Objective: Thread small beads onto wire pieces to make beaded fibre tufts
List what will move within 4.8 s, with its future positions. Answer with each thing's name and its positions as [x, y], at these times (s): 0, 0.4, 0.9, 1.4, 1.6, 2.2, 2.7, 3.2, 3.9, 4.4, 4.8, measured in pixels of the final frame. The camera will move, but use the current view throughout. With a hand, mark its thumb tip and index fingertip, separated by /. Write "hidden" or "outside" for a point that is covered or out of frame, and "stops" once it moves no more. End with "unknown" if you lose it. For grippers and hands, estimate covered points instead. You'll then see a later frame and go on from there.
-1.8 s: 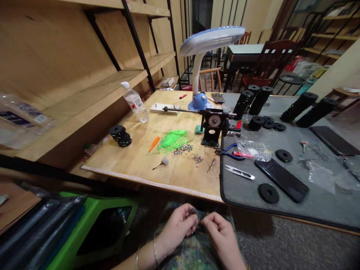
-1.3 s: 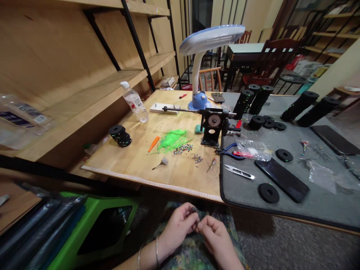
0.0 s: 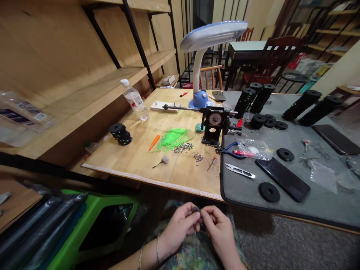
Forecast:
grey foam plug on a thin pin: [195, 210] [195, 207] [195, 209] [195, 207] [194, 206] [193, 204] [195, 210] [196, 213] [196, 214] [191, 207] [189, 201]
left hand: [203, 212]/[198, 215] [202, 210]/[198, 212] [205, 211]/[199, 216] [203, 208]/[198, 214] [202, 207]/[197, 212] [200, 205]/[197, 209] [198, 211]/[199, 214] [200, 214]/[201, 217] [200, 219]/[201, 222] [198, 210]/[197, 209] [196, 203]/[193, 205]
right hand: [201, 211]/[199, 217] [200, 214]/[200, 223] [203, 210]/[201, 215] [204, 209]/[204, 218] [199, 215]/[200, 226] [200, 215]/[200, 225] [201, 212]/[203, 222] [205, 209]/[205, 216] [206, 209]/[205, 217] [199, 220]/[202, 226] [207, 227]/[209, 230]

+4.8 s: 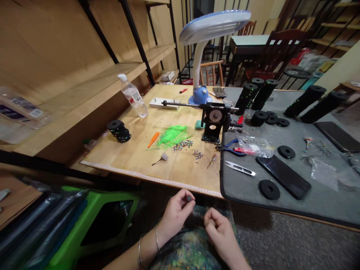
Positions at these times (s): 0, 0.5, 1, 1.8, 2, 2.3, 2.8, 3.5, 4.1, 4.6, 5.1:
grey foam plug on a thin pin: [188, 199] [184, 208] [189, 210] [189, 194] [189, 190] [190, 185] [187, 207] stops
left hand: [195, 201]/[193, 202] [198, 209]/[196, 212] [201, 208]/[202, 213] [196, 164]/[199, 164] [195, 162]/[199, 165] [199, 183]/[199, 186] [199, 206]/[195, 208] stops
right hand: [207, 224]/[209, 227] [206, 217]/[211, 227] [202, 215]/[200, 201] [213, 200]/[213, 208] [215, 201]/[214, 209] [210, 207]/[212, 216] [202, 217]/[205, 228] stops

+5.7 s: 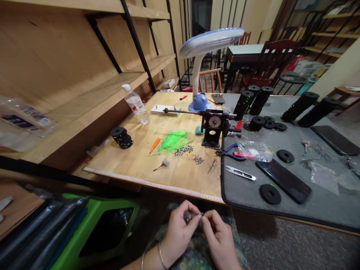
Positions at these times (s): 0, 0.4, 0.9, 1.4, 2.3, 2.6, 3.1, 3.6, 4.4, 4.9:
grey foam plug on a thin pin: [187, 216] [192, 220] [186, 207] [185, 208] [184, 210] [183, 211] [190, 212] [195, 213] [195, 211] [194, 210]
tiny metal swivel piece: [202, 214] [202, 217] hidden hidden [240, 196] stops
left hand: [199, 215]/[198, 216] [199, 217]/[201, 217] [200, 203]/[198, 211] [192, 204]/[193, 213] [198, 206]/[195, 216] [199, 210]/[197, 218] [201, 212]/[197, 213] stops
right hand: [202, 218]/[202, 226] [202, 216]/[202, 222] [204, 221]/[203, 228] [233, 215]/[233, 224] [222, 223]/[219, 205] [196, 221]/[196, 229] [204, 211]/[205, 219] [203, 212]/[202, 219] [202, 214]/[203, 223] [204, 213]/[205, 223]

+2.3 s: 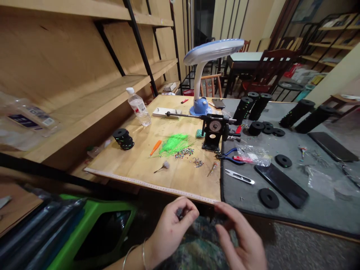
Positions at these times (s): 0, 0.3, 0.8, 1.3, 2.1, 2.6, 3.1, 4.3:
grey foam plug on a thin pin: [184, 212] [183, 214] [190, 214] [194, 216] [195, 214] [194, 213] [192, 214] [195, 219]
left hand: [198, 208]/[195, 219] [199, 213]/[197, 221] [201, 215]/[196, 215] [203, 216]/[199, 221] [203, 216]/[199, 219] [203, 216]/[197, 220] [198, 216]/[195, 220] [196, 221]/[198, 224]
right hand: [222, 226]/[219, 208] [195, 224]/[196, 232] [204, 214]/[205, 222] [203, 215]/[202, 222] [202, 217]/[203, 226] [204, 216]/[205, 226] [199, 219]/[204, 232] [200, 218]/[205, 231]

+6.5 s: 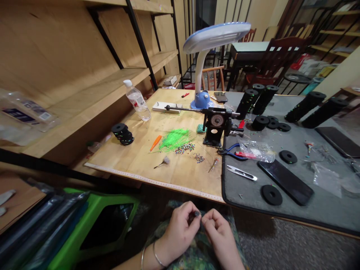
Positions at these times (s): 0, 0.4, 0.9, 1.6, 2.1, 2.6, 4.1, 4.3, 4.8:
grey foam plug on a thin pin: [196, 214] [198, 218] [199, 216] [196, 209] [197, 210] [200, 215] [199, 217] [197, 218] [191, 204]
left hand: [198, 215]/[198, 221] [198, 218]/[199, 224] [202, 217]/[200, 223] [204, 210]/[201, 216] [204, 213]/[202, 218] [203, 224]/[204, 220] [202, 222]/[203, 224] [204, 220]/[204, 223] [200, 207]/[198, 207]
right hand: [201, 216]/[205, 225] [202, 214]/[202, 219] [204, 210]/[203, 217] [203, 213]/[202, 220] [208, 208]/[209, 216] [211, 208]/[211, 215] [210, 209]/[210, 216] [209, 211]/[208, 218] [205, 220]/[208, 229]

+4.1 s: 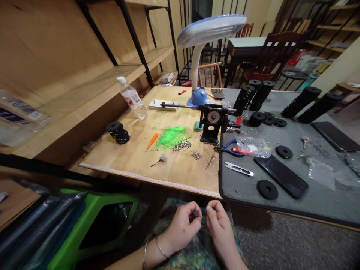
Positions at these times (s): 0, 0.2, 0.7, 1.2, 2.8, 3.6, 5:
grey foam plug on a thin pin: [196, 214] [195, 214] [188, 201] [182, 197] [193, 195] hidden [186, 215]
metal needle tool with orange end: [210, 162] [210, 162] [210, 162] [210, 162] [210, 162] hidden [192, 213]
left hand: [200, 218]/[200, 220] [201, 216]/[202, 219] [197, 204]/[195, 204] [194, 197]/[196, 197] [203, 193]/[203, 198] [215, 157]/[214, 157] [199, 217]/[196, 221]
right hand: [207, 205]/[207, 212] [206, 207]/[205, 214] [202, 217]/[205, 225] [213, 207]/[215, 216] [212, 201]/[213, 208] [227, 202]/[222, 207] [204, 211]/[205, 219]

